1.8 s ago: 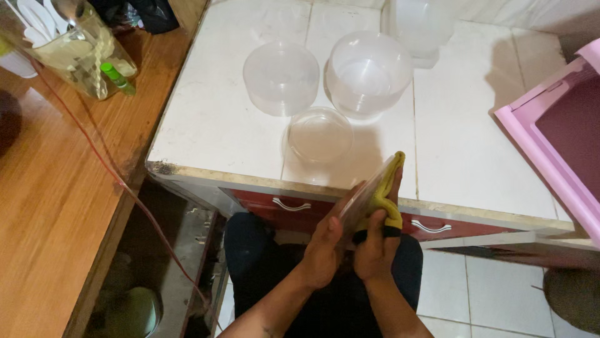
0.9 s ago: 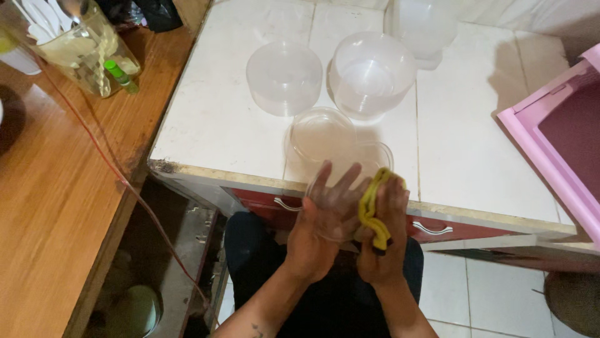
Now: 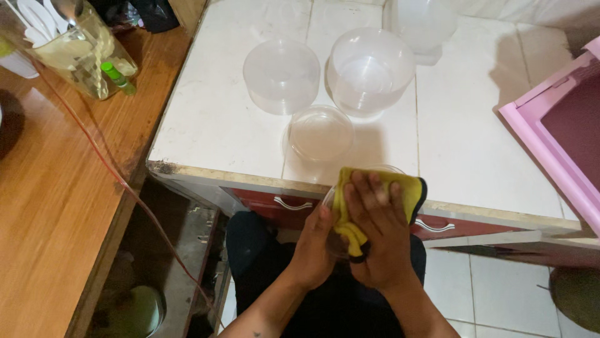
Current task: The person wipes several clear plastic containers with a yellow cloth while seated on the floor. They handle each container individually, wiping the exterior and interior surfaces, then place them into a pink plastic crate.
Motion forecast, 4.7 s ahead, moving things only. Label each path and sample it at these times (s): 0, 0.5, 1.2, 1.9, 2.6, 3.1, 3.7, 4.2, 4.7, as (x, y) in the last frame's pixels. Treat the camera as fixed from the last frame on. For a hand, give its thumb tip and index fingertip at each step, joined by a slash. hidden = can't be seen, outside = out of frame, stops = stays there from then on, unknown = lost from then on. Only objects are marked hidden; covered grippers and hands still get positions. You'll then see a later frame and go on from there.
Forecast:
yellow cloth with black trim: (375, 205) (374, 201) (336, 221) (361, 190) (342, 199) (357, 196) (340, 233) (344, 234) (352, 214)
clear round plastic lid: (356, 208) (338, 187) (334, 182) (341, 192) (333, 192) (330, 196) (336, 186) (333, 185) (340, 188)
left hand: (322, 201)/(352, 181) (293, 185)/(299, 155) (294, 202)/(321, 159) (306, 206)/(337, 171) (286, 203)/(330, 181) (283, 205)/(323, 169) (287, 203)/(313, 159) (276, 200)/(306, 156) (286, 205)/(313, 162)
right hand: (347, 228)/(352, 182) (379, 199)/(379, 187) (332, 255)/(332, 206) (343, 205)/(373, 165) (316, 225)/(321, 178) (346, 215)/(361, 175) (316, 263)/(318, 216) (320, 270)/(317, 225) (325, 244)/(328, 198)

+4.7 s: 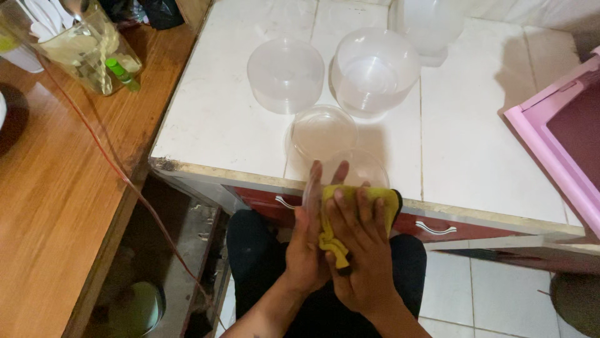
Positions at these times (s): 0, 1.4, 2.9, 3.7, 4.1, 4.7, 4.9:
yellow cloth with black trim: (357, 216) (373, 198) (370, 222) (386, 234) (388, 231) (381, 218) (384, 217)
clear round plastic lid: (346, 190) (358, 198) (341, 223) (357, 233) (357, 227) (355, 227) (356, 216)
left hand: (291, 205)/(320, 163) (317, 205)/(342, 169) (330, 205)/(334, 196) (342, 208)/(352, 197) (333, 199)/(340, 193) (334, 191)/(339, 190) (326, 185)/(333, 184)
right hand: (329, 245)/(333, 199) (338, 221)/(356, 172) (353, 243)/(359, 191) (395, 215)/(399, 195) (410, 219)/(394, 210) (397, 201)/(382, 204) (400, 200)/(388, 203)

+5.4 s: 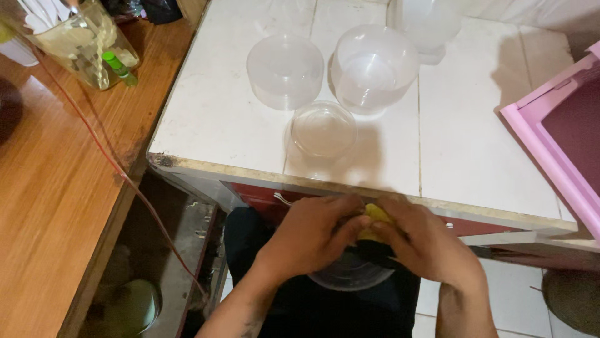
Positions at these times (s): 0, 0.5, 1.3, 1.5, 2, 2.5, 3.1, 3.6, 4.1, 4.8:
yellow cloth with black trim: (377, 233) (370, 216) (372, 217) (367, 225) (380, 209) (369, 225) (375, 214) (377, 211) (361, 220) (434, 172)
clear round plastic lid: (351, 253) (350, 232) (350, 219) (341, 247) (356, 215) (350, 250) (349, 207) (350, 185) (322, 156) (341, 184)
left hand: (360, 215)/(351, 212) (338, 188)/(340, 196) (323, 175)/(328, 181) (351, 200)/(351, 197) (329, 177)/(332, 176) (365, 196)/(360, 196) (314, 162)/(304, 155) (313, 157)/(315, 163) (289, 160)/(284, 160) (319, 169)/(313, 168)
right hand: (379, 225)/(374, 209) (386, 200)/(385, 208) (389, 202)/(378, 205) (377, 215)/(372, 211) (399, 197)/(387, 198) (376, 212)/(374, 209) (393, 203)/(386, 202) (393, 202)/(382, 196) (351, 239)/(365, 202) (452, 152)/(488, 148)

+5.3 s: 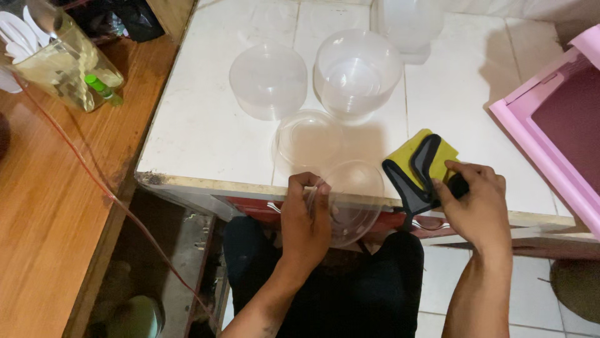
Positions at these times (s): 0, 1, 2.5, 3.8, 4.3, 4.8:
yellow cloth with black trim: (422, 171) (419, 154) stops
clear round plastic lid: (341, 203) (354, 209) (358, 175) (351, 200) (349, 208) (352, 212)
clear round plastic container: (308, 143) (308, 143) (355, 181) (349, 192) (347, 198) (350, 199)
left hand: (327, 185)/(321, 182) (326, 187)/(326, 183) (311, 179)/(310, 153) (335, 171)/(328, 170) (346, 180)/(336, 177) (330, 187)/(328, 184)
right hand: (435, 184)/(447, 163) (447, 197)/(444, 168) (388, 168)/(401, 141) (380, 180)/(377, 170) (367, 183)/(366, 178) (382, 187)/(373, 181)

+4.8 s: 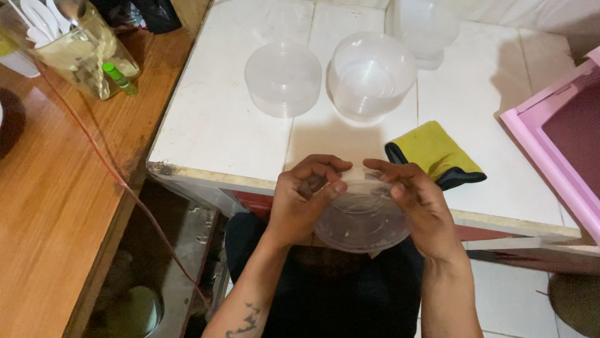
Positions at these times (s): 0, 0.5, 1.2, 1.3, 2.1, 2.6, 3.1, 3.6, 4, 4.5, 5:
clear round plastic lid: (362, 211) (357, 204) (355, 206) (354, 207) (368, 186) (372, 173) (365, 166) (349, 154) (345, 156) (346, 164) (417, 141)
clear round plastic container: (361, 199) (357, 194) (356, 197) (354, 198) (365, 185) (368, 176) (362, 170) (348, 160) (344, 161) (344, 167) (406, 150)
left hand: (342, 185)/(340, 183) (329, 177)/(328, 178) (332, 184)/(327, 186) (331, 182)/(328, 185) (326, 186)/(322, 188) (339, 194)/(329, 178) (349, 202)/(329, 178) (347, 197)/(318, 167) (326, 181)/(309, 162) (324, 167)/(308, 157) (378, 148)/(352, 132)
right hand: (393, 188)/(383, 182) (403, 176)/(385, 165) (405, 171)/(386, 172) (405, 172)/(384, 171) (426, 176)/(404, 162) (423, 168)/(407, 155) (412, 169)/(401, 157) (348, 197)/(389, 156) (378, 187)/(390, 157) (402, 183)/(386, 164) (441, 168)/(445, 153)

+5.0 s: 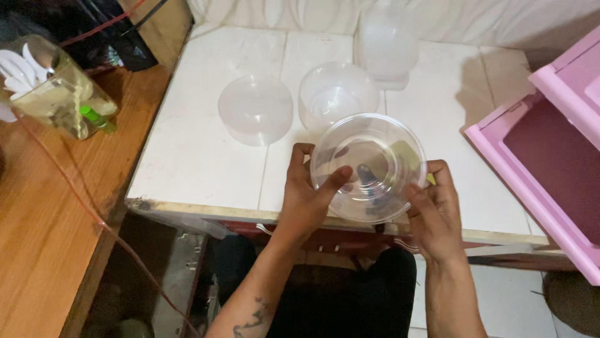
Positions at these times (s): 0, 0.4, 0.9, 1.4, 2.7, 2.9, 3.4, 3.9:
yellow cloth with black trim: (401, 171) (401, 171) (401, 171) (401, 171) (401, 171) (401, 171) (417, 160) (402, 163)
clear round plastic lid: (368, 167) outside outside outside outside outside hidden hidden
clear round plastic container: (367, 173) outside outside outside outside outside hidden hidden
left hand: (348, 169)/(326, 153) (476, 66)/(467, 80) outside outside outside (472, 146)/(487, 128) (380, 188)/(395, 171) (370, 204)/(381, 187)
right hand: (410, 184)/(414, 170) (549, 204)/outside outside outside outside (501, 172)/(525, 123) (409, 204)/(407, 165) (418, 172)/(421, 162)

